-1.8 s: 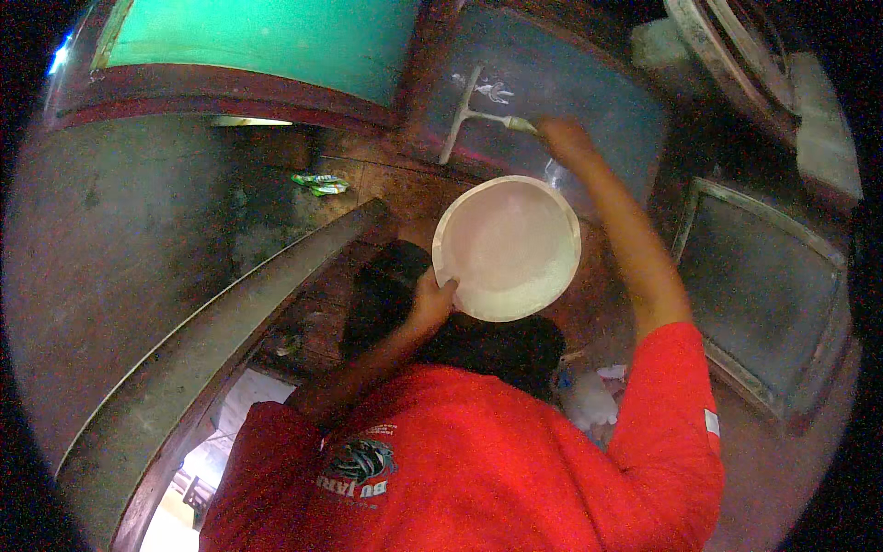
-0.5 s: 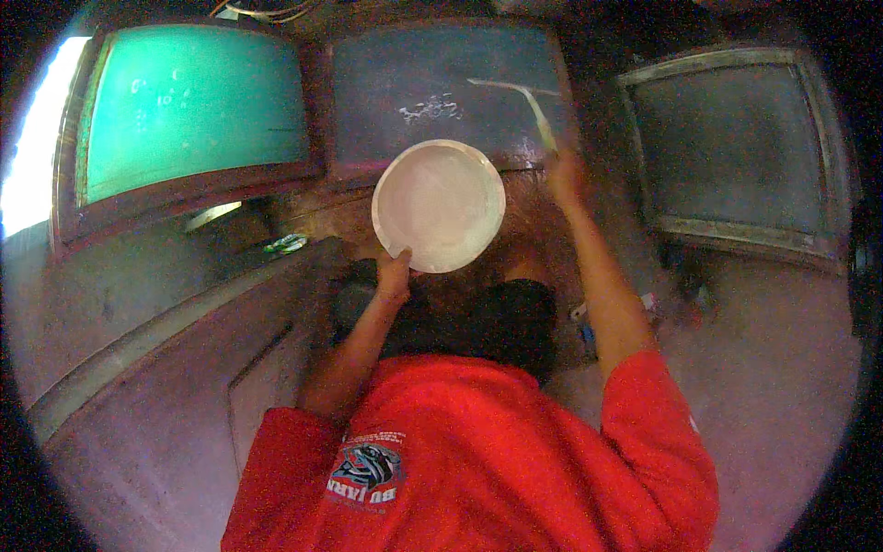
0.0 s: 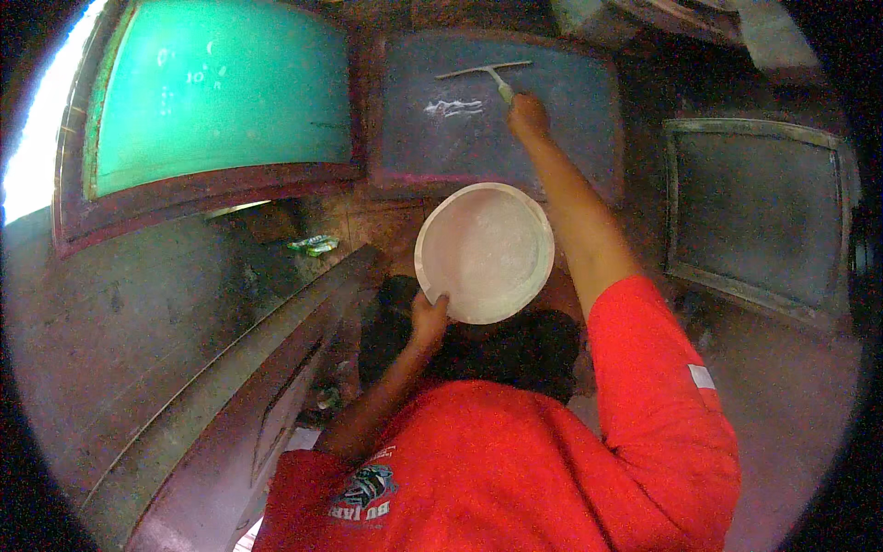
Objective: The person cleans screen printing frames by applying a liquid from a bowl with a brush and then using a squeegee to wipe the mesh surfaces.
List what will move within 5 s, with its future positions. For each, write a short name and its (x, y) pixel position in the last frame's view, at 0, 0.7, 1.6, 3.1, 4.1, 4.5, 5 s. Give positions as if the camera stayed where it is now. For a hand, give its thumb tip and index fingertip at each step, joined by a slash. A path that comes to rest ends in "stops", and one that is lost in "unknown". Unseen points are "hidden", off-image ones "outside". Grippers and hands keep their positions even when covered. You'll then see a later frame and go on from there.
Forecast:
white plastic bowl: (484, 253) (461, 237) (576, 190) (652, 216) (652, 249) stops
white squeegee with green grip: (495, 77) (516, 154) (667, 178) (694, 244) (670, 300) stops
green mesh screen with red frame: (218, 99) (218, 99) (218, 99) (218, 99) (223, 110) (292, 131) (353, 106)
left hand: (446, 294)/(441, 283) (414, 284)/(406, 275) (479, 228)/(470, 220) (560, 214)/(546, 202) (118, 95)/(96, 113) (188, 57)/(175, 74) outside
right hand: (509, 106)/(512, 105) (525, 183)/(526, 187) (623, 219)/(622, 212) (643, 268)/(642, 264) (625, 314)/(631, 305) (608, 322)/(612, 314) (612, 281)/(611, 272)

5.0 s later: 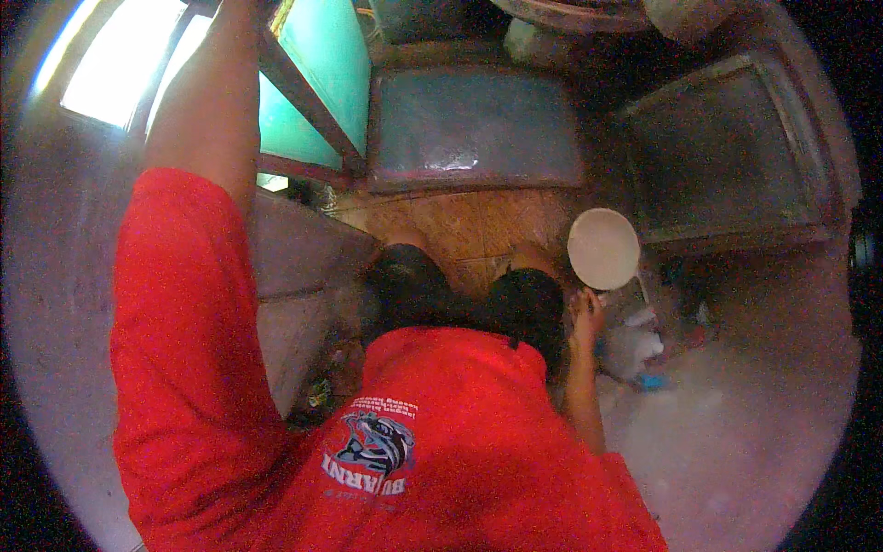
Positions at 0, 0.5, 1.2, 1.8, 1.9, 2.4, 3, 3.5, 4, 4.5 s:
green mesh screen with red frame: (317, 76) (308, 62) (422, 58) (469, 86) (469, 88) (474, 114) (473, 123) (475, 123) (463, 108) (463, 108)
left hand: outside outside outside (326, 78)/(330, 101) (336, 84)/(336, 108) (340, 125)/(348, 146) (349, 134)/(339, 152) (375, 164)/(354, 159) (347, 182)/(340, 180) (366, 257)/(357, 254)
right hand: (583, 295)/(583, 289) (578, 242)/(577, 235) (559, 127)/(532, 129) (582, 161)/(575, 162) (588, 163)/(577, 164) (566, 192)/(559, 198) (558, 221)/(554, 224) (551, 232)/(548, 229) (559, 262)/(555, 260) (562, 379)/(561, 382)

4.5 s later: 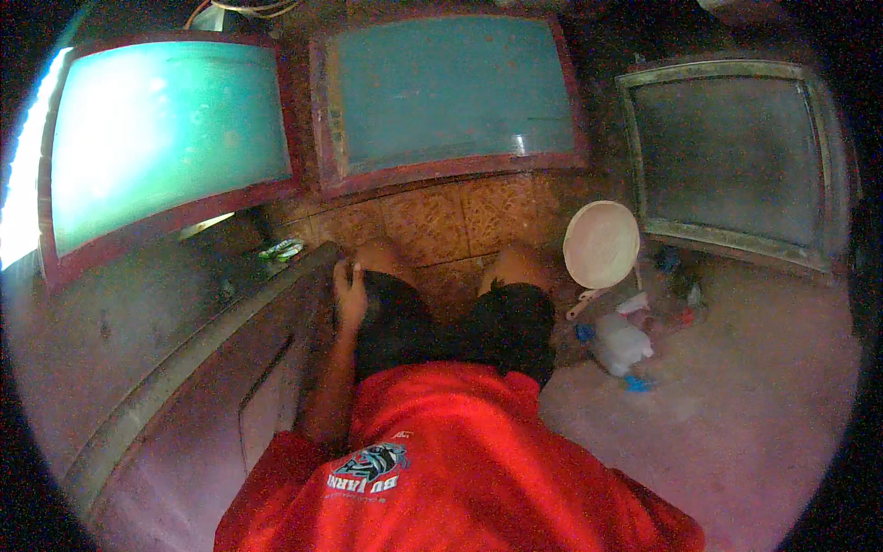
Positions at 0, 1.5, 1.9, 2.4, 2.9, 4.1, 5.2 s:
white plastic bowl: (600, 244) (603, 239) (602, 238) (608, 203) (524, 141) (343, 133) (330, 128)
white squeegee with green grip: (636, 282) (659, 272) (655, 280) (664, 272) (701, 262) (597, 204) (584, 216)
left hand: (358, 265)/(347, 258) (559, 222)/(542, 220) (552, 227)/(538, 226) (558, 203)/(550, 210) (454, 170)/(446, 171) (325, 170)/(321, 168) (315, 169)/(308, 172)
right hand: (553, 349)/(552, 350) (581, 288)/(592, 289) (590, 304)/(599, 307) (600, 313)/(611, 309) (631, 291)/(637, 281) (572, 242)/(584, 223) (567, 255)/(578, 237)

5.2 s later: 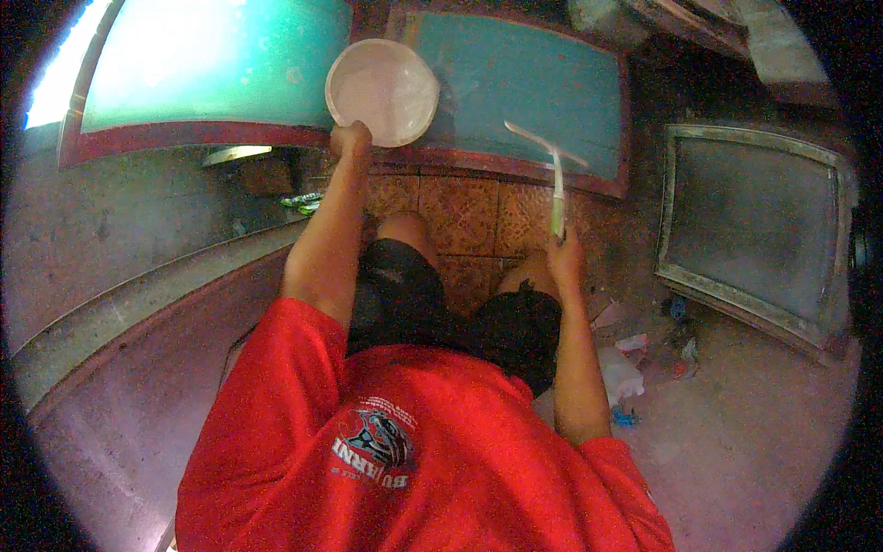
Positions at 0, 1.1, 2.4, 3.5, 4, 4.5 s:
white plastic bowl: (382, 92) (370, 108) (382, 164) (350, 144) (365, 153) (356, 140)
white squeegee with green grip: (557, 166) (532, 146) (476, 75) (564, 85) (582, 59) (560, 109)
left hand: (355, 129)/(348, 131) (347, 145)/(340, 146) (375, 214)/(369, 211) (343, 193)/(338, 189) (355, 201)/(354, 198) (353, 187)/(352, 185)
right hand: (550, 233)/(562, 222) (545, 209)/(556, 195) (540, 77)/(530, 69) (584, 123)/(590, 118) (596, 90)/(599, 91) (571, 153)/(576, 150)

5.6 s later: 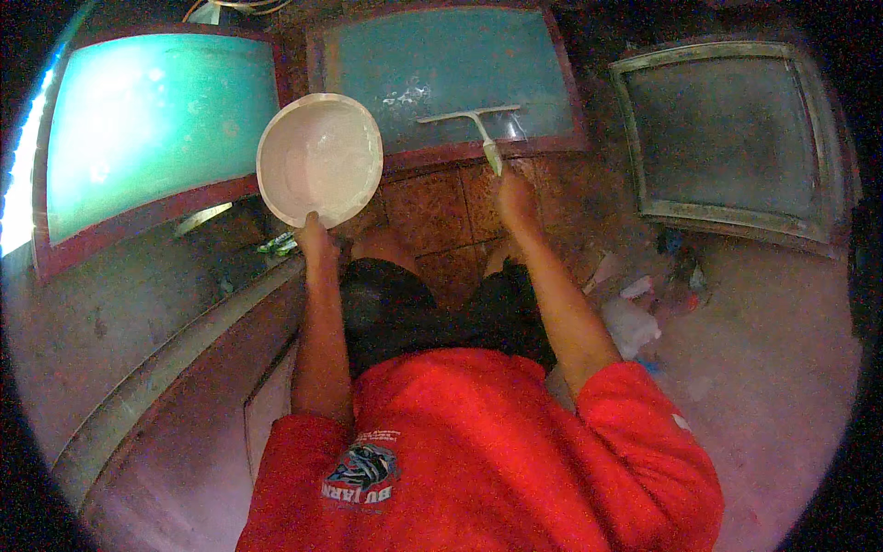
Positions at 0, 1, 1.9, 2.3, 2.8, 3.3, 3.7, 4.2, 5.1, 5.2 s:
white plastic bowl: (320, 160) (308, 163) (319, 172) (315, 169) (305, 161) (321, 188) (315, 171) (319, 170) (325, 156) (316, 164)
white squeegee with green grip: (481, 128) (499, 145) (384, 53) (508, 45) (558, 47) (561, 78) (539, 143) (571, 147) (563, 172) (582, 188)
left hand: (313, 214)/(311, 209) (307, 211)/(311, 208) (318, 231)/(314, 224) (311, 224)/(315, 224) (300, 221)/(304, 216) (314, 248)/(316, 245) (309, 231)/(311, 224) (313, 230)/(311, 220) (319, 216)/(314, 204) (318, 223)/(315, 211)
right hand: (491, 178)/(498, 175) (527, 191)/(531, 181) (432, 68)/(432, 63) (536, 84)/(540, 78) (567, 94)/(571, 95) (574, 111)/(575, 102) (566, 199)/(568, 193) (611, 177)/(611, 171) (572, 236)/(576, 222) (585, 254)/(588, 242)

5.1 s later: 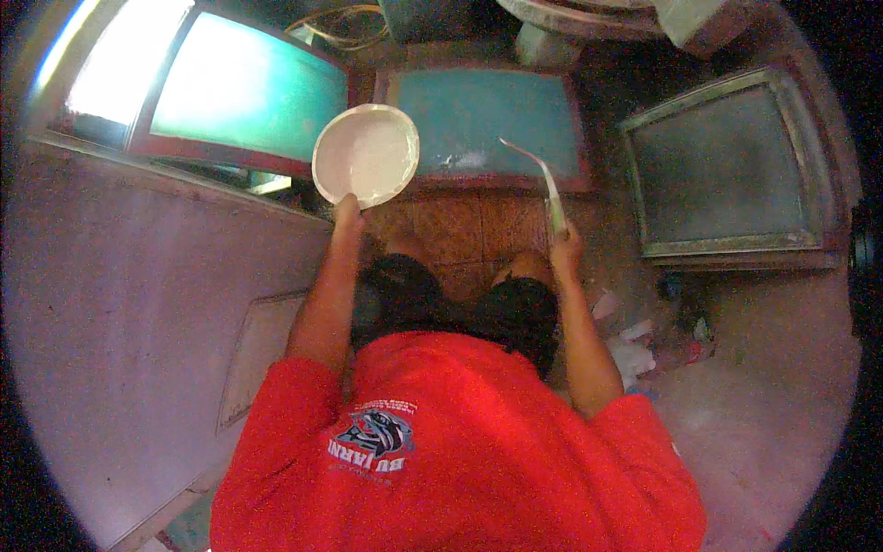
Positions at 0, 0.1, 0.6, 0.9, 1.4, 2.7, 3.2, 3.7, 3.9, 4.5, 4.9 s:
white plastic bowl: (366, 156) (358, 160) (377, 160) (370, 166) (369, 159) (375, 159) (367, 170) (370, 168) (363, 176) (356, 176) (369, 174)
white squeegee with green grip: (548, 175) (565, 190) (559, 212) (558, 212) (554, 214) (540, 183) (420, 117) (439, 118) (466, 116) (517, 132) (497, 113)
left hand: (355, 198)/(352, 194) (353, 204)/(352, 199) (365, 195)/(365, 194) (364, 200)/(363, 205) (358, 190)/(354, 191) (351, 190)/(351, 190) (370, 209)/(369, 214) stops
right hand: (558, 228)/(563, 219) (572, 247)/(575, 238) (560, 270)/(561, 262) (559, 269)/(559, 263) (555, 270)/(555, 263) (547, 237)/(550, 225) (475, 124)/(465, 118) (485, 115)/(474, 111) (519, 116)/(506, 108) (560, 163)/(560, 152) (539, 140)/(542, 129)

